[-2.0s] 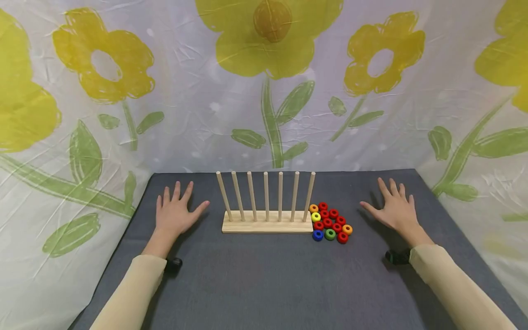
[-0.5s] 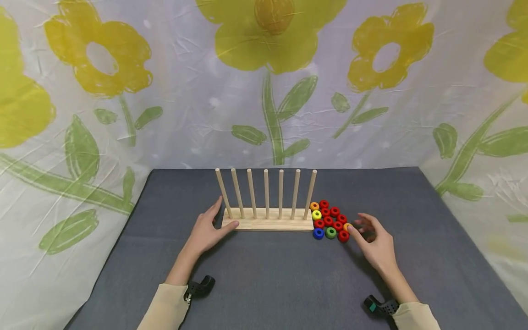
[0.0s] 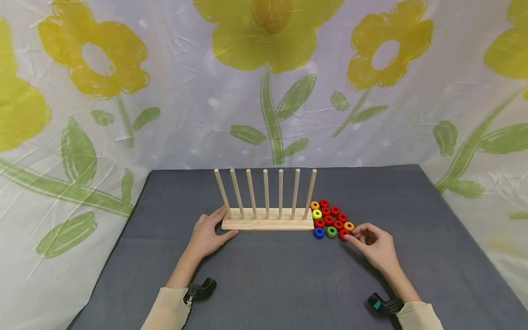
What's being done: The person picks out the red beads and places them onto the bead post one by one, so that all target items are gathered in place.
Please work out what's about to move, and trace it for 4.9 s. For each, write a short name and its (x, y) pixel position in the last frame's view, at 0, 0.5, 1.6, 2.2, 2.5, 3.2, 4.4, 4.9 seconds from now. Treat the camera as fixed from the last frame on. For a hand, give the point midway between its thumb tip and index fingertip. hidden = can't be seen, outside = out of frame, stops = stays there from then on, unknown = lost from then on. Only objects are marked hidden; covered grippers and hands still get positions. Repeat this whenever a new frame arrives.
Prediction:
red ring bead: (343, 235) (343, 234) (343, 234) (346, 232) (352, 226) (350, 224) (336, 196) (333, 182)
right hand: (342, 235) (337, 236) (334, 235) (337, 232) (342, 227) (340, 224) (327, 197) (325, 183)

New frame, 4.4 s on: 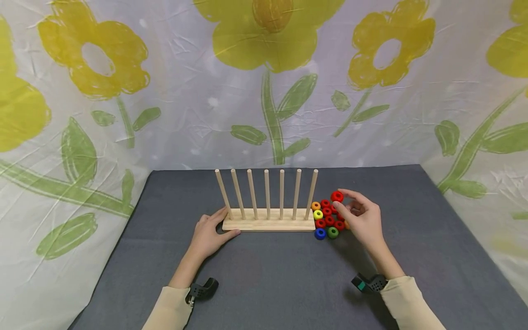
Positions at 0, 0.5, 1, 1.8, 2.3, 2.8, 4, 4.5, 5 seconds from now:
red ring bead: (337, 196) (335, 182) (330, 170) (319, 169) (316, 170) (316, 172) stops
right hand: (328, 197) (326, 183) (322, 172) (311, 171) (309, 172) (308, 174) stops

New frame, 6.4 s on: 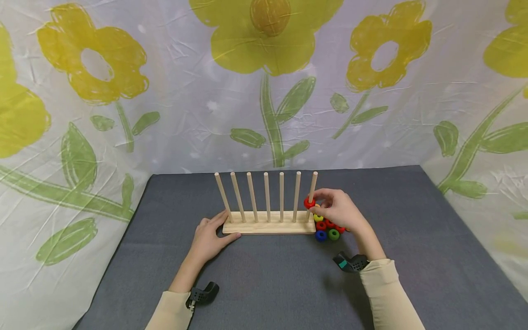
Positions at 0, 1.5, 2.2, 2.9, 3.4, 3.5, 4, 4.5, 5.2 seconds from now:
red ring bead: (309, 203) (307, 219) stops
red ring bead: hidden (343, 217) (343, 217) (343, 217) (343, 218) (343, 218) (343, 217) (349, 214) (351, 209)
orange ring bead: hidden (350, 226) (350, 226) (347, 233) stops
right hand: (303, 204) (334, 205) (344, 213) (337, 216) (333, 219) (333, 219) (334, 218) (340, 212) (341, 209)

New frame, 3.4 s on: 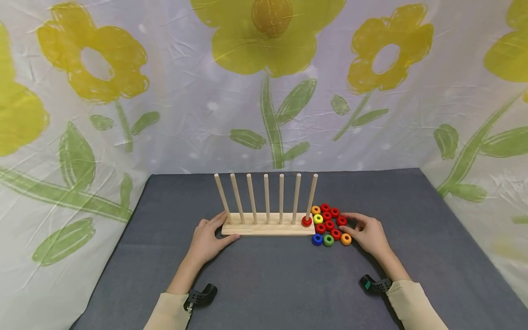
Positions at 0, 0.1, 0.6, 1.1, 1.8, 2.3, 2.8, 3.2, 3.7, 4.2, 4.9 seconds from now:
red ring bead: (342, 220) (342, 220) (343, 220) (349, 216) (350, 212) (351, 206) (344, 197) (340, 193) (339, 187) (335, 183) (328, 175)
right hand: (333, 221) (333, 221) (333, 220) (339, 214) (341, 211) (341, 206) (334, 198) (331, 194) (330, 189) (326, 184) (320, 177)

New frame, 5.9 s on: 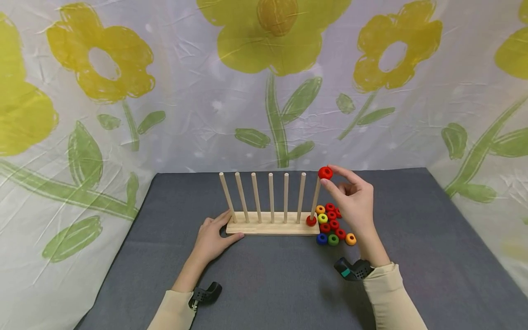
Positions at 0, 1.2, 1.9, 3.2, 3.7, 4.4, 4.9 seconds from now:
red ring bead: (326, 172) (321, 177) (319, 180) (319, 180) (312, 217) stops
right hand: (317, 174) (312, 179) (312, 181) (311, 181) (311, 183) (334, 189) (343, 197)

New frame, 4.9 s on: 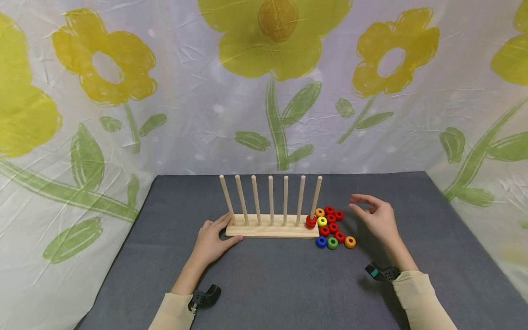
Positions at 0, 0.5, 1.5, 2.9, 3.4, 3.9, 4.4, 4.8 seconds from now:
red ring bead: (339, 215) (339, 215) (340, 214) (343, 210) (343, 203) (339, 194) (334, 183) (331, 177)
right hand: (342, 200) (335, 209) (332, 214) (334, 210) (334, 204) (331, 195) (327, 184) (324, 178)

